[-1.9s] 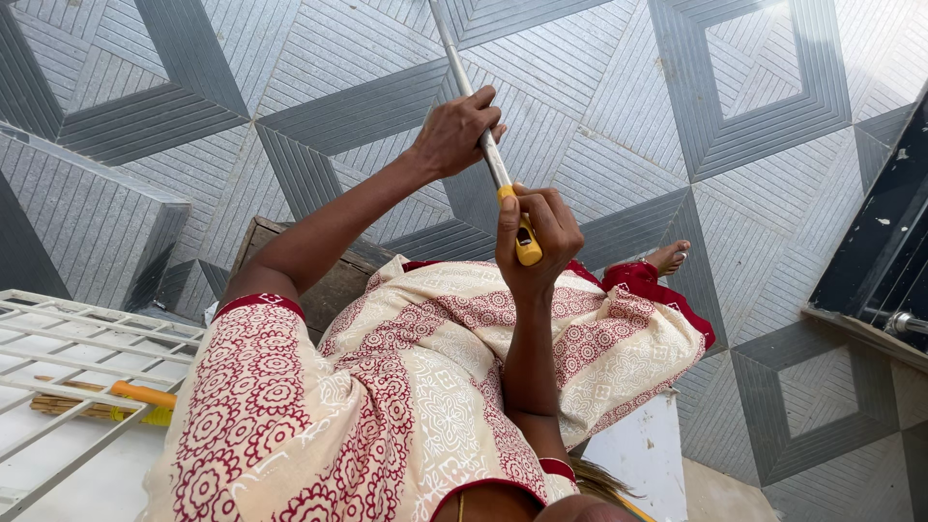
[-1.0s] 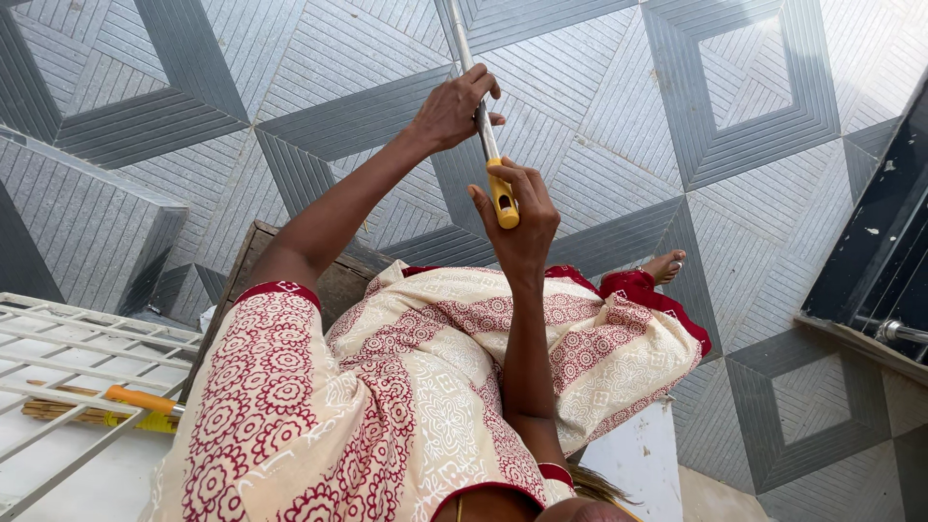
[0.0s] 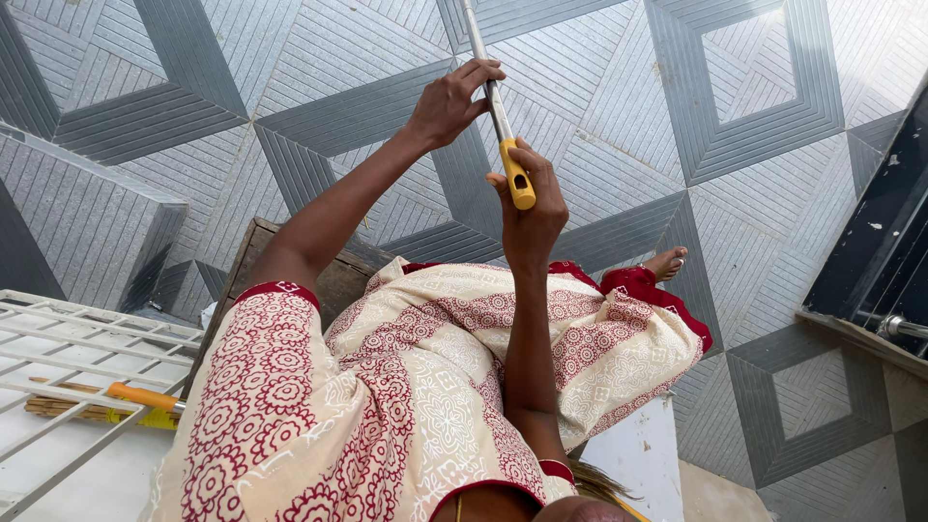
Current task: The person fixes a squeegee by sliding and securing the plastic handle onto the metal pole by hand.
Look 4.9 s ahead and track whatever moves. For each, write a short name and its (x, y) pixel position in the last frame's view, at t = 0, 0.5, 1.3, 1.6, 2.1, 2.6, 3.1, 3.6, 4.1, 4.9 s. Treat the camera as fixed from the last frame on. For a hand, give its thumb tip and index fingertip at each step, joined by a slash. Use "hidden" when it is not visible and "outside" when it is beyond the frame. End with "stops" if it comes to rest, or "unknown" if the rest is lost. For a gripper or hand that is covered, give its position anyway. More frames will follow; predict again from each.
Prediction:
metal squeegee pole with yellow handle: (494, 104) (501, 105) (529, 106) (535, 116) (541, 118) (538, 113) (520, 110) (490, 106) (479, 102) (458, 100)
left hand: (498, 104)/(499, 77) (504, 107)/(503, 80) (529, 106)/(534, 80) (531, 117)/(537, 92) (535, 118)/(544, 93) (533, 113)/(541, 88) (516, 106)/(521, 83) (485, 102)/(489, 78) (472, 92)/(475, 70) (449, 84)/(452, 59)
right hand: (487, 174)/(512, 152) (500, 172)/(522, 153) (531, 162)/(546, 153) (534, 175)/(553, 164) (538, 175)/(556, 165) (534, 172)/(552, 159) (517, 170)/(536, 156) (487, 163)/(505, 148) (478, 154)/(492, 144) (463, 142)/(470, 140)

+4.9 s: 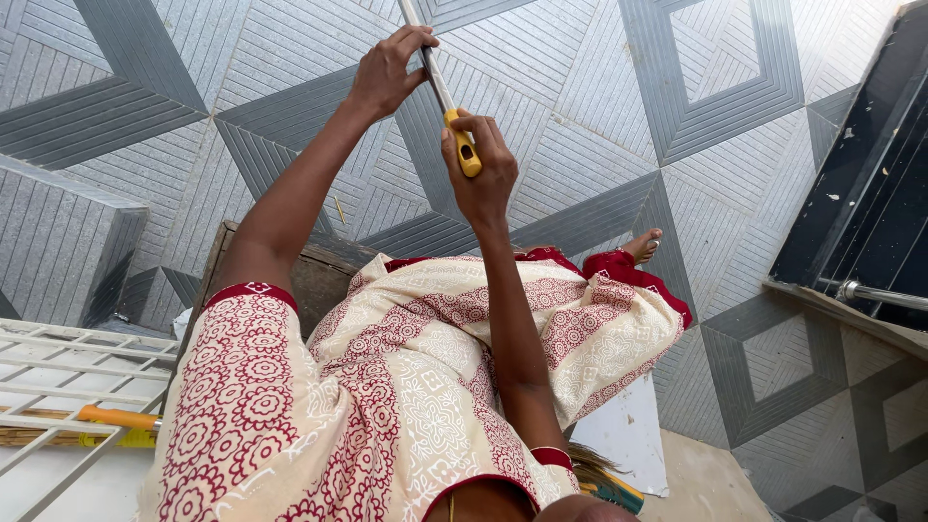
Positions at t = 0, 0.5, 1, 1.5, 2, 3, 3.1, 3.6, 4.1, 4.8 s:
metal squeegee pole with yellow handle: (439, 87) (442, 93) (441, 100) (432, 104) (433, 109) (434, 117) (430, 114) (423, 123) stops
left hand: (430, 71)/(432, 44) (433, 86)/(435, 55) (436, 102)/(433, 69) (431, 105)/(424, 73) (430, 114)/(424, 81) (431, 125)/(425, 90) (421, 114)/(416, 79) (405, 108)/(402, 84) stops
right hand: (446, 131)/(454, 129) (454, 141)/(461, 142) (464, 147)/(469, 153) (454, 151)/(460, 158) (461, 159)/(466, 168) (469, 163)/(474, 175) (460, 166)/(467, 176) (467, 184)/(472, 194) (470, 175)/(473, 184) (467, 183)/(471, 189)

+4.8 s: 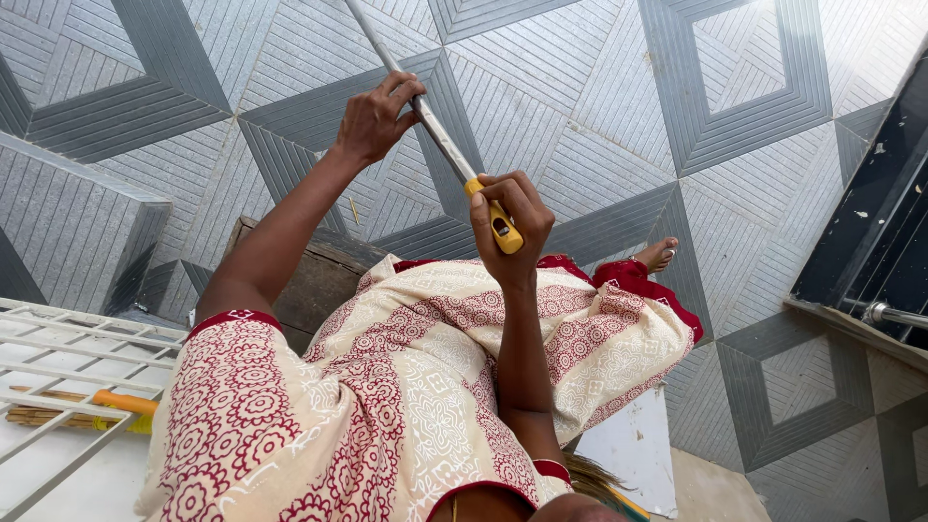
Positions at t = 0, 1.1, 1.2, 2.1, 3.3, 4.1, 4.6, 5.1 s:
left hand: (421, 117)/(419, 91) (431, 114)/(431, 87) (432, 108)/(429, 83) (428, 114)/(427, 88) (417, 114)/(414, 88) (421, 107)/(423, 82) (428, 95)/(431, 70) (436, 105)/(441, 82)
right hand: (477, 191)/(481, 198) (485, 197)/(487, 198) (484, 190)/(483, 192) (477, 198)/(481, 200) (461, 197)/(467, 203) (457, 193)/(464, 195) (455, 186)/(462, 190) (472, 197)/(477, 196)

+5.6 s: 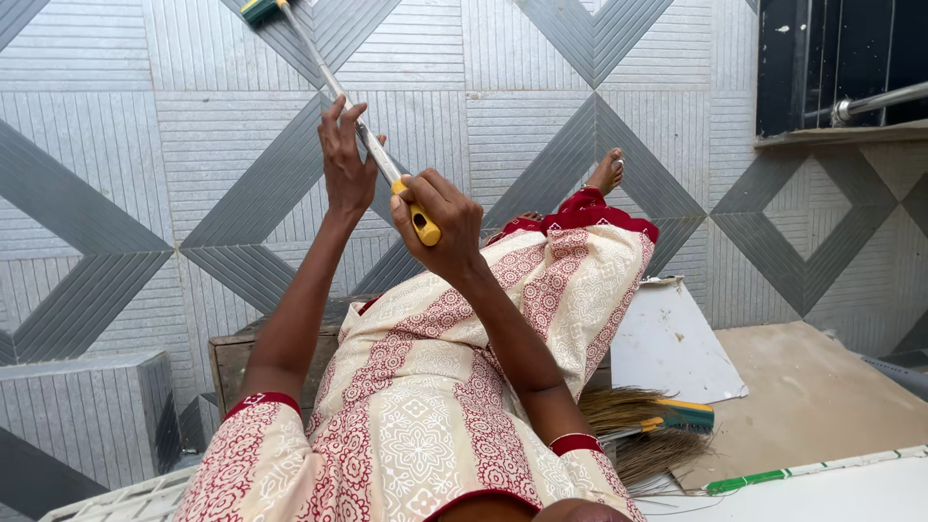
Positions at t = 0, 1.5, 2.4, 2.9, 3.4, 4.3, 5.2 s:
metal squeegee pole with yellow handle: (368, 139) (458, 125) (461, 118) (467, 120) (463, 107) (429, 112) (432, 125)
left hand: (383, 136)/(362, 111) (484, 123)/(463, 121) (482, 112)/(469, 110) (484, 121)/(474, 115) (463, 110)/(469, 93) (441, 110)/(431, 95) (448, 118)/(434, 109)
right hand: (397, 197)/(402, 185) (457, 176)/(461, 185) (453, 170)/(458, 180) (472, 174)/(470, 183) (465, 151)/(460, 161) (434, 176)/(450, 143) (453, 171)/(448, 177)

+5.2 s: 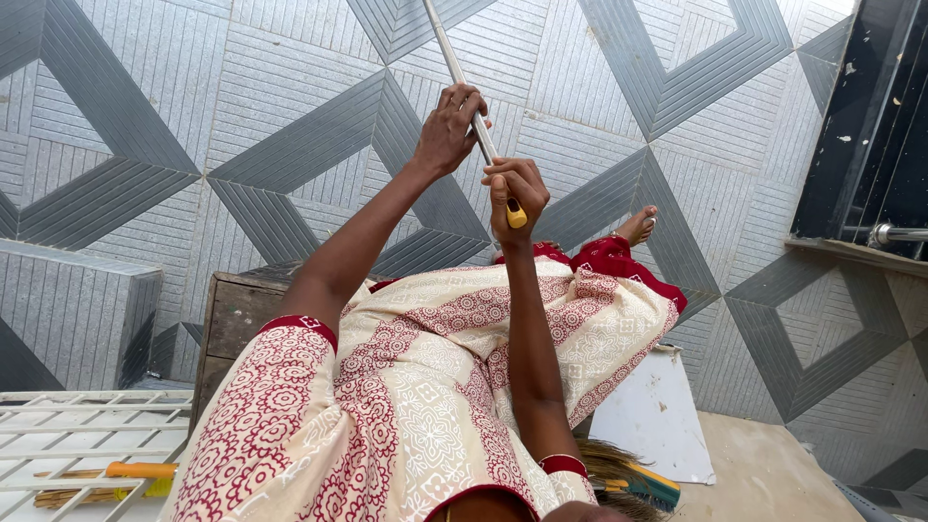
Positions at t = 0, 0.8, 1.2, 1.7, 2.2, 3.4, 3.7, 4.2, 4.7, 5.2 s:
metal squeegee pole with yellow handle: (480, 125) (485, 132) (484, 134) (486, 139) (484, 142) (480, 141) (473, 134) (441, 126) (431, 124) (441, 125)
left hand: (493, 121)/(481, 110) (504, 124)/(484, 120) (506, 126)/(485, 120) (505, 135)/(482, 126) (502, 139)/(480, 129) (501, 138)/(476, 125) (491, 130)/(465, 116) (464, 131)/(445, 98) (454, 136)/(441, 111) (458, 134)/(456, 120)
right hand: (496, 173)/(487, 177) (503, 176)/(493, 181) (502, 177)/(492, 182) (504, 186)/(495, 188) (502, 190)/(495, 192) (498, 186)/(491, 193) (491, 177)/(488, 178) (441, 180)/(443, 179) (428, 194)/(439, 165) (436, 183)/(457, 153)

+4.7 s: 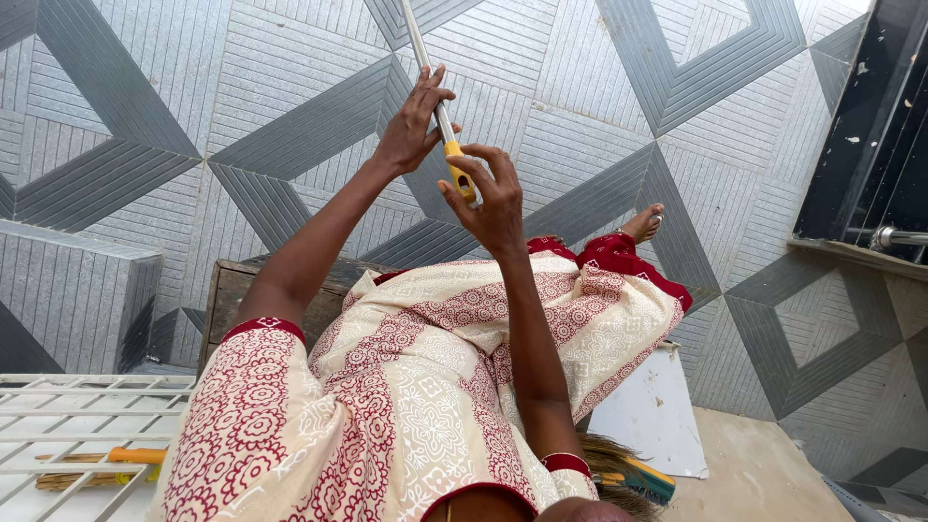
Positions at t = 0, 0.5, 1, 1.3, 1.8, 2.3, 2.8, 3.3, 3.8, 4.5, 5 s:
metal squeegee pole with yellow handle: (441, 113) (452, 114) (457, 128) (470, 132) (476, 128) (498, 123) (514, 124) (519, 122) (519, 119) (536, 124) (481, 106)
left hand: (464, 126)/(451, 100) (468, 125)/(466, 110) (475, 148)/(473, 141) (494, 163)/(488, 149) (491, 153)/(490, 140) (510, 153)/(515, 131) (526, 154)/(526, 141) (533, 149)/(530, 138) (538, 145)/(530, 136) (546, 145)/(538, 140) (495, 111)/(486, 104)
right hand: (437, 185)/(449, 156) (445, 174)/(467, 144) (457, 168)/(457, 181) (477, 175)/(470, 189) (471, 168)/(469, 173) (495, 163)/(490, 171) (513, 160)/(506, 169) (513, 157)/(507, 169) (500, 154)/(499, 165) (531, 153)/(522, 163) (460, 151)/(476, 138)

